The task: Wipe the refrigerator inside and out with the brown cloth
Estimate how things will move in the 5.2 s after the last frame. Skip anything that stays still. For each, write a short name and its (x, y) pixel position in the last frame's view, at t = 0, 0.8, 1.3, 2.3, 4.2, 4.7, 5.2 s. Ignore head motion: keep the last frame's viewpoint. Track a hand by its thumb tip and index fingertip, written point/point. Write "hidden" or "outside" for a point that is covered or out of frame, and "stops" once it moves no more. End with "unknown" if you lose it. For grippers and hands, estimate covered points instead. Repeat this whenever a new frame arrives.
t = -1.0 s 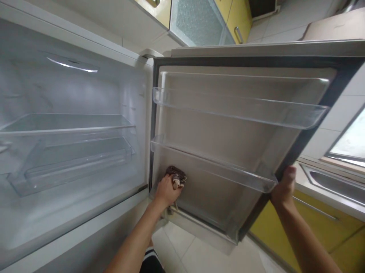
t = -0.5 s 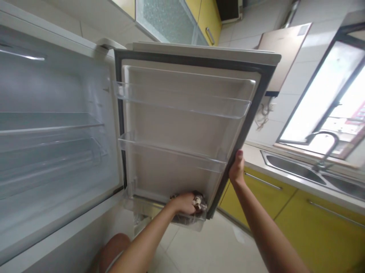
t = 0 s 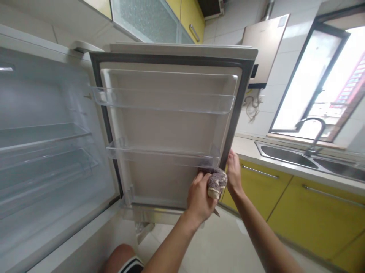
brown cloth: (216, 184) (223, 163) (195, 134) (116, 53) hidden (116, 153) (119, 162)
left hand: (219, 190)/(218, 181) (175, 215)/(168, 213) (177, 214)/(171, 211) (177, 208)/(171, 199) (166, 205)/(167, 194) (163, 207)/(167, 194) (166, 210)/(163, 200)
right hand: (233, 159)/(227, 152) (222, 164)/(232, 153) unknown

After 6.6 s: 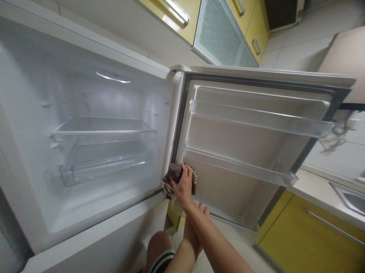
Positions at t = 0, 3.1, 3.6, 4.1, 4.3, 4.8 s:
brown cloth: (177, 178) (174, 182) (195, 144) (192, 139) (191, 137) (249, 150)
right hand: (174, 175)/(181, 162) (175, 178)/(179, 172) (193, 141)/(202, 133) unknown

